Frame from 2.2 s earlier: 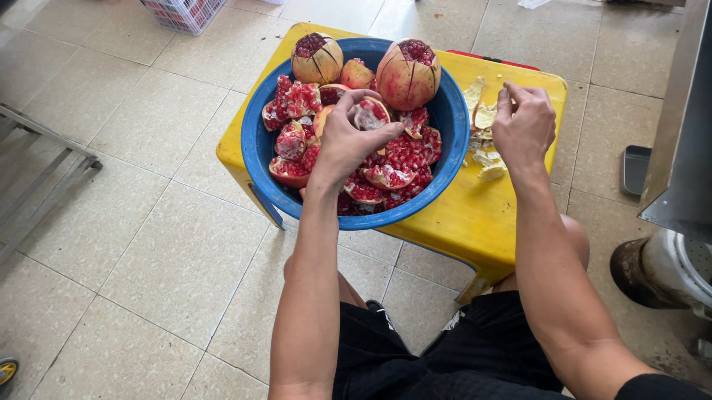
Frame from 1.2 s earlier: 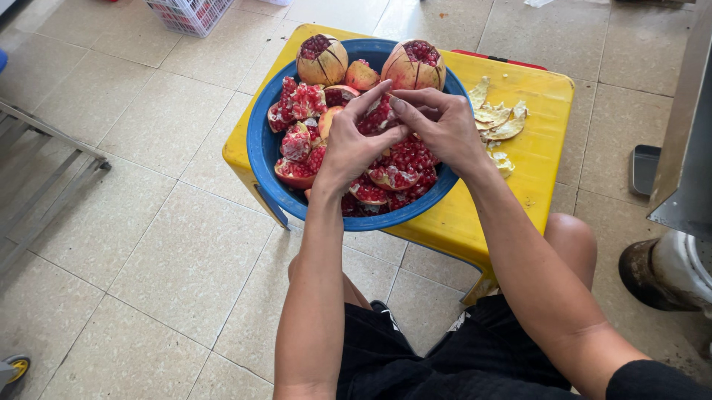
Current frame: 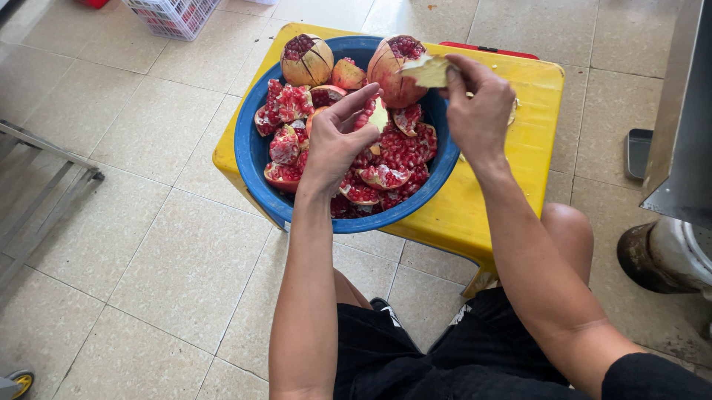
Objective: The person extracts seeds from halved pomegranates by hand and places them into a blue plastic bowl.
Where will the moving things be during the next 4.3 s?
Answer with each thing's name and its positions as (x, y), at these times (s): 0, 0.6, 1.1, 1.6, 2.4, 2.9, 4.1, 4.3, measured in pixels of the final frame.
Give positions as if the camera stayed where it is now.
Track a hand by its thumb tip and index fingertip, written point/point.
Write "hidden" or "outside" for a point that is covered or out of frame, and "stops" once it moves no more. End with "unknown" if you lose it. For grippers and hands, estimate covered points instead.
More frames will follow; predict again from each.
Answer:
pomegranate chunk with pale pith: (373, 114) (371, 113) (357, 111) (361, 108) (348, 101) (365, 108) (355, 105) (347, 99)
pale strip of pomegranate rind: (426, 71) (474, 105) stops
left hand: (376, 132)/(373, 85) (377, 131)/(367, 73) (373, 118)/(363, 89) (375, 117)/(363, 88) (357, 109)/(349, 86) (377, 118)/(368, 98) (345, 110)/(344, 85) (331, 101)/(333, 81)
right hand: (449, 67)/(448, 53) (390, 103)/(386, 87) (386, 94)/(383, 99) (385, 97)/(381, 96) (484, 107)/(479, 99) (364, 100)/(369, 87) (374, 103)/(367, 94) (379, 100)/(374, 93)

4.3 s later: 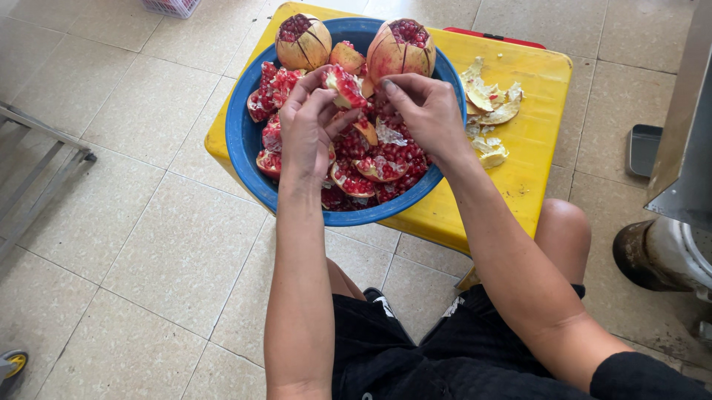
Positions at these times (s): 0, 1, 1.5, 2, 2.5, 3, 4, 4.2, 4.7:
pomegranate chunk with pale pith: (346, 88) (366, 98) (365, 96) (367, 105) (366, 106) (369, 112) (367, 91) (354, 82) (360, 87)
left hand: (329, 90)/(332, 69) (350, 93)/(355, 82) (361, 93)/(364, 86) (364, 97)/(357, 90) (366, 102)/(366, 85) (366, 105)/(365, 92) (363, 106)/(355, 70) (343, 89)/(339, 61) (352, 101)/(346, 67)
right hand: (380, 89)/(375, 82) (414, 89)/(408, 67) (383, 78)/(381, 87) (380, 81)/(381, 99) (369, 89)/(371, 95) (376, 81)/(375, 97) (395, 74)/(382, 85) (394, 75)/(385, 86) (471, 83)/(474, 76)

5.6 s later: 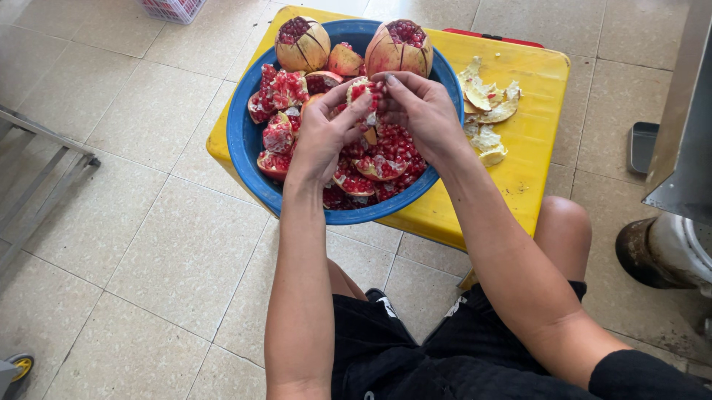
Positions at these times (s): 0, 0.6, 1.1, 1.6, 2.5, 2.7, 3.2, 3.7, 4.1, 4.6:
pomegranate chunk with pale pith: (364, 99) (367, 100) (363, 94) (367, 96) (362, 96) (351, 105) (347, 117) (350, 121) (340, 115) (363, 97)
left hand: (365, 103)/(365, 81) (375, 112)/(366, 81) (363, 100)/(357, 79) (364, 105)/(361, 79) (361, 102)/(353, 77) (348, 100)/(346, 74) (369, 100)/(371, 94) (366, 99)/(370, 100) (335, 92)/(353, 83) (382, 118)/(363, 71)
right hand: (393, 79)/(378, 81) (377, 84)/(373, 82) (377, 84)/(370, 86) (379, 80)/(374, 89) (386, 82)/(378, 87) (391, 80)/(383, 86) (377, 89)/(372, 90) (373, 89)/(371, 97) (461, 70)/(464, 76) (363, 102)/(370, 87)

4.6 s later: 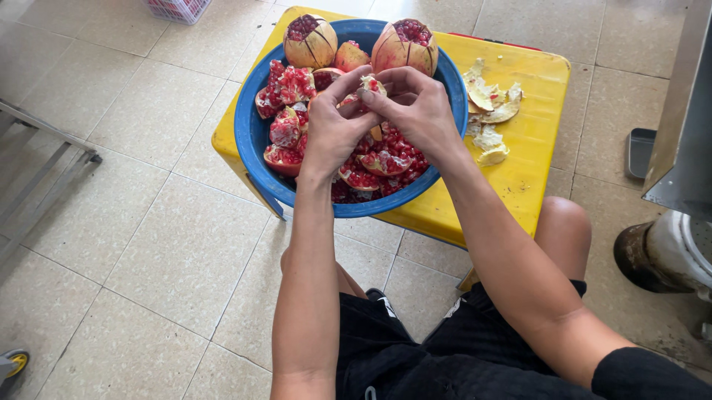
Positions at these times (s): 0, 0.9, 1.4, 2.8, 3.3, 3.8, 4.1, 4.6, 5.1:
left hand: (387, 110)/(369, 63) (394, 112)/(369, 63) (385, 104)/(362, 67) (368, 99)/(367, 83) (365, 95)/(365, 83) (355, 87)/(358, 75) (353, 85)/(355, 80) (352, 76)/(359, 81) (361, 91)/(357, 71)
right hand: (369, 94)/(375, 80) (383, 78)/(374, 88) (392, 74)/(380, 78) (371, 88)/(374, 76) (379, 81)/(375, 83) (389, 73)/(378, 83) (386, 78)/(377, 82) (371, 86)/(369, 79) (388, 73)/(379, 68)

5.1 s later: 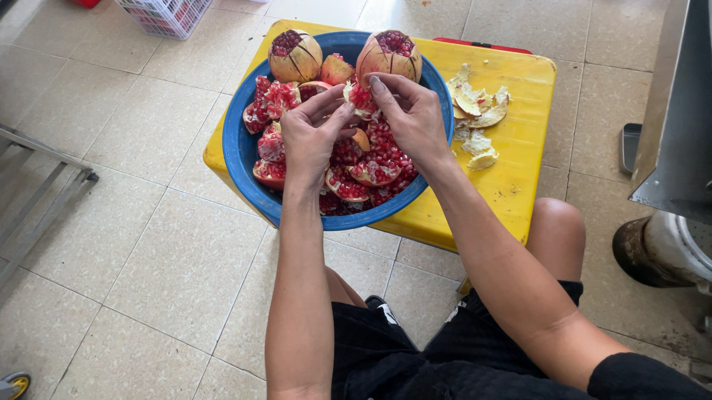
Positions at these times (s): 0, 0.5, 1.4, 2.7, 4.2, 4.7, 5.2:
pomegranate chunk with pale pith: (359, 97) (361, 103) (365, 110) (346, 92) (339, 94) (338, 91) (331, 91)
left hand: (349, 104)/(344, 84) (349, 105)/(353, 87) (354, 107)/(354, 90) (344, 100)/(328, 68) (331, 96)/(325, 71) (344, 94)/(327, 67) (345, 98)/(316, 63)
right hand: (374, 86)/(365, 81) (375, 85)/(364, 95) (368, 92)/(362, 93) (368, 92)/(361, 90) (364, 98)/(359, 96) (364, 100)/(361, 101) (362, 105)/(355, 95)

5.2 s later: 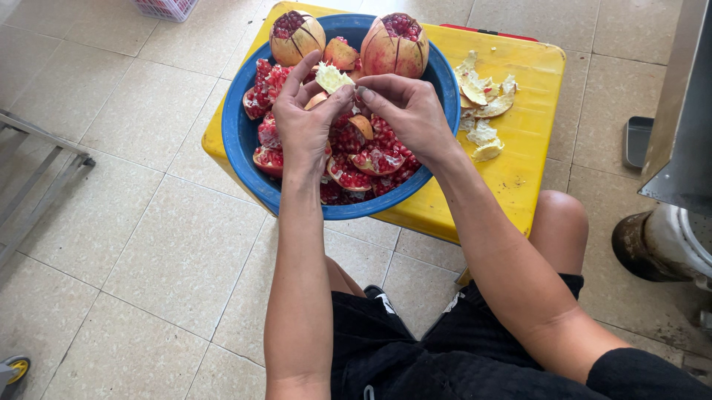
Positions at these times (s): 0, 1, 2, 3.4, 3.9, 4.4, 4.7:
pomegranate chunk with pale pith: (333, 79) (453, 63) (467, 89) stops
pomegranate wedge with red seeds and white membrane: (377, 161) (377, 161) (346, 112) (367, 113) (360, 112) stops
left hand: (346, 87)/(317, 50) (383, 104)/(370, 91) (329, 110)/(346, 97) (353, 90)/(353, 110) (344, 98)/(350, 107) (346, 104)/(349, 109) (342, 97)/(348, 106)
right hand: (364, 94)/(356, 84) (462, 77)/(465, 58) (360, 116)/(362, 83) (354, 104)/(359, 84) (355, 117)/(358, 97) (360, 121)/(358, 100) (367, 105)/(362, 87)

